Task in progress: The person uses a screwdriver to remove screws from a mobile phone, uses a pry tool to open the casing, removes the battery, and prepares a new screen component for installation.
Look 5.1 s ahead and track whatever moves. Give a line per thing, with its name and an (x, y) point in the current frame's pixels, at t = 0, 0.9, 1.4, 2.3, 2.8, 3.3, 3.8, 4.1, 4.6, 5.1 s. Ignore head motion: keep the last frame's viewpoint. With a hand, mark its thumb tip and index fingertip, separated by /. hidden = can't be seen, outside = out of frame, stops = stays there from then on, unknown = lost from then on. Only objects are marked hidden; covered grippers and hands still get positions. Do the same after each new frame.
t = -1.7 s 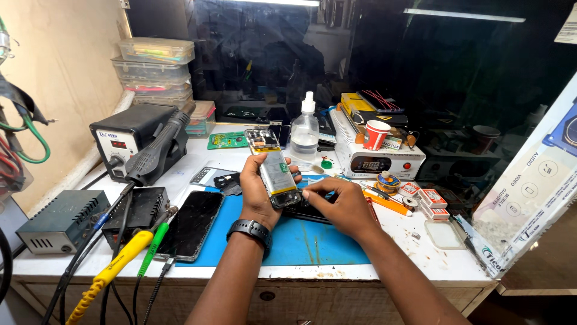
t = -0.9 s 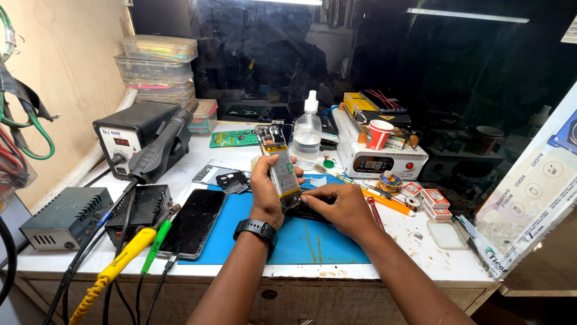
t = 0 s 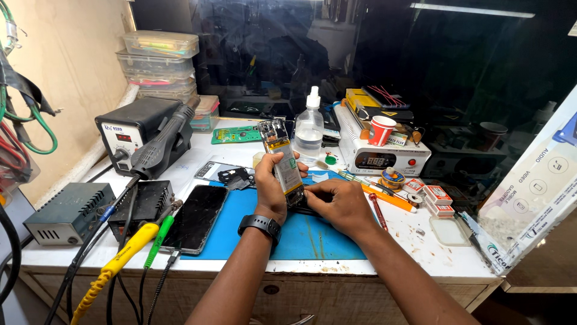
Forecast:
opened smartphone with black screen and exposed battery: (283, 164) (278, 165) (277, 165) (276, 165) (282, 164) (284, 165) (281, 161) (286, 166) (271, 171) (276, 186)
left hand: (275, 154)/(297, 153) (264, 154)/(286, 144) (261, 154)/(282, 135) (260, 154)/(282, 133) (264, 152)/(287, 135) (266, 147)/(292, 136) (290, 139)/(266, 146) (298, 149)/(270, 149) (267, 147)/(261, 152) (259, 157)/(286, 158)
right hand: (307, 198)/(308, 188) (312, 185)/(308, 183) (318, 183)/(309, 182) (316, 182)/(308, 184) (324, 177)/(315, 183) (317, 186)/(315, 181) (315, 191)/(316, 182) (315, 193)/(314, 183) (363, 153)/(354, 162) (330, 176)/(341, 176)

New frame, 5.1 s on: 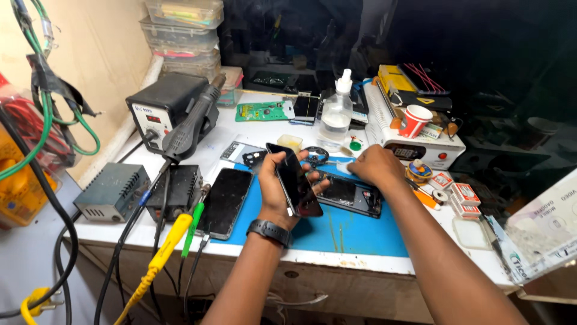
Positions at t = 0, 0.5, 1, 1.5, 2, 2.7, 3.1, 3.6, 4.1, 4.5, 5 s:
opened smartphone with black screen and exposed battery: (295, 181) (300, 186) (303, 183) (322, 185) (343, 178) (339, 179) (341, 180) (341, 180) (342, 191) (342, 202) (339, 203)
small white plastic pry card: (344, 167) (377, 148) (385, 152) (362, 174) (361, 177) hidden hidden (354, 192) (402, 176) (381, 197) (361, 198)
left hand: (280, 153)/(306, 153) (282, 153)/(305, 151) (299, 148)/(326, 151) (353, 183)/(345, 154) (355, 192)/(350, 138) (350, 196)/(356, 146) (354, 191)/(361, 147) (353, 196)/(358, 149) (346, 210)/(354, 168) (343, 217)/(352, 183) (340, 216)/(352, 182)
right hand: (349, 168)/(360, 168) (373, 153)/(382, 138) (374, 152)/(375, 148) (367, 165)/(354, 164) (359, 174)/(357, 169) (357, 178)/(356, 172) (355, 180)/(357, 174) (355, 183)/(356, 176) (394, 182)/(407, 159) (380, 201)/(381, 183) (370, 210)/(373, 192)

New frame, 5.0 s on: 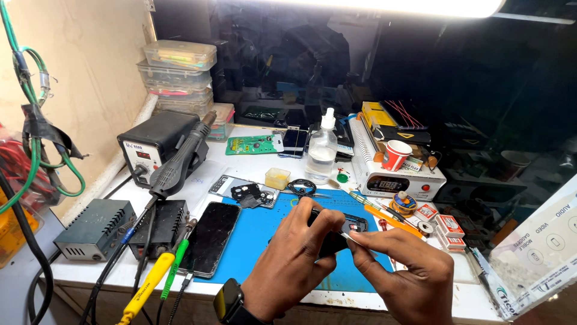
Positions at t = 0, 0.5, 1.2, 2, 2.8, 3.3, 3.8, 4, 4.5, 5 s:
opened smartphone with black screen and exposed battery: (326, 243) (327, 244) (321, 231) (295, 217) (297, 215) (294, 219) (292, 220) (292, 219) (298, 222) (306, 222)
small white plastic pry card: (349, 237) (347, 240) (344, 213) (315, 181) (317, 184) (319, 202) (314, 224) (312, 231) (318, 230) (330, 222)
left hand: (328, 255)/(338, 222) (330, 254)/(340, 222) (331, 242)/(329, 190) (314, 215)/(296, 177) (315, 215)/(286, 173) (309, 221)/(284, 173) (304, 223)/(282, 174) (304, 225)/(281, 174) (309, 237)/(285, 170) (315, 241)/(297, 172)
right hand: (357, 250)/(360, 231) (357, 256)/(355, 235) (349, 219)/(349, 205) (317, 184)/(317, 181) (322, 187)/(323, 186) (321, 195)/(320, 194) (314, 220)/(313, 219) (313, 225)/(311, 224) (316, 231)/(314, 227) (333, 220)/(332, 217)

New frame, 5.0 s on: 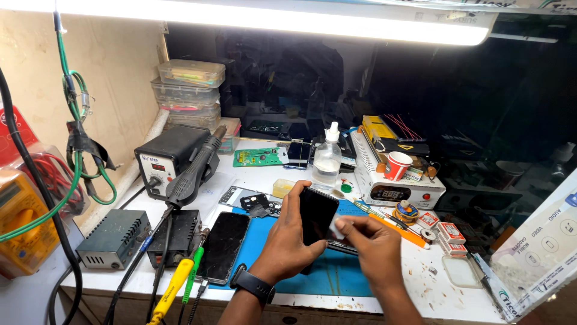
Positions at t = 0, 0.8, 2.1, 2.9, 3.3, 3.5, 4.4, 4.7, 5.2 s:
opened smartphone with black screen and exposed battery: (315, 226) (337, 226) (340, 207) (298, 226) (305, 229) (307, 233) (315, 244) stops
small white plastic pry card: (336, 227) (342, 196) (383, 194) (336, 245) (336, 244) (334, 245) (339, 242) stops
left hand: (324, 244)/(306, 179) (331, 248)/(335, 187) (320, 203)/(274, 188) (309, 210)/(263, 190) (321, 217)/(281, 188) (322, 216)/(285, 189) (335, 227)/(303, 200) (332, 227)/(301, 200) (333, 228)/(307, 204)
right hand: (339, 225)/(338, 222) (347, 199)/(346, 194) (369, 205)/(371, 208) (334, 246)/(329, 245) (332, 246)/(330, 244) (334, 248)/(333, 249) (337, 243)/(335, 244) stops

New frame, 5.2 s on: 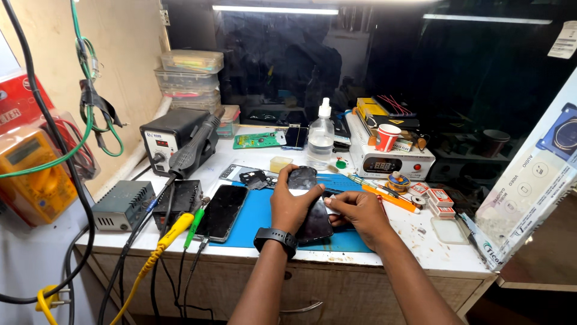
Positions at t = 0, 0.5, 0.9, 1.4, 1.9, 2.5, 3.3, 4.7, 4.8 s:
opened smartphone with black screen and exposed battery: (310, 205) (314, 210) (315, 211) (317, 220) (308, 207) (288, 201) (304, 195) (322, 217) (323, 216)
small white plastic pry card: (327, 202) (329, 198) (330, 197) (336, 194) (328, 201) (324, 206) (345, 191) (360, 231) (360, 231)
left hand: (322, 187)/(298, 169) (323, 187)/(307, 174) (318, 184)/(307, 176) (326, 190)/(317, 182) (301, 176)/(290, 174) (267, 175)/(256, 179) (273, 175)/(267, 183) (338, 243)/(347, 199) (339, 244)/(347, 199)
right hand: (328, 201)/(328, 207) (331, 197)/(328, 202) (331, 197)/(330, 203) (338, 190)/(337, 197) (327, 201)/(327, 205) (323, 208)/(323, 211) (339, 196)/(334, 195) (361, 233)/(363, 229) (360, 235)/(362, 230)

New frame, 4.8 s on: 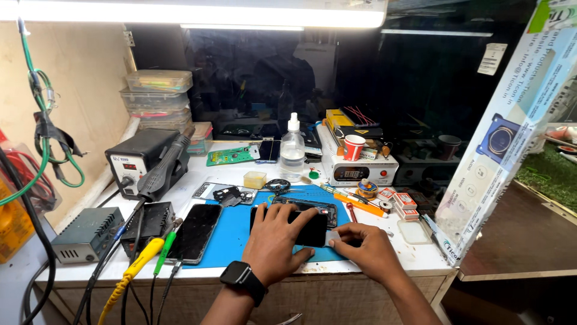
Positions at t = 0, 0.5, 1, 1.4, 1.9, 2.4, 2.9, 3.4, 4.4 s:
opened smartphone with black screen and exposed battery: (294, 227) (297, 231) (287, 220) (262, 201) (239, 208) stops
small white plastic pry card: (332, 238) (334, 229) (322, 209) (289, 192) (270, 196) (263, 214) (262, 218) (263, 225) (264, 239)
left hand: (311, 254)/(315, 210) (316, 258)/(317, 208) (308, 239)/(304, 194) (283, 207)/(263, 170) (249, 180)/(239, 169) (257, 182)/(233, 164) (256, 182)/(239, 177) stops
right hand: (332, 243)/(335, 238) (335, 231)/(333, 229) (323, 210)/(321, 208) (288, 198)/(289, 192) (269, 202)/(269, 195) (262, 216)/(263, 213) (261, 220)/(262, 218) (262, 229)/(263, 225) (265, 237)/(263, 231)

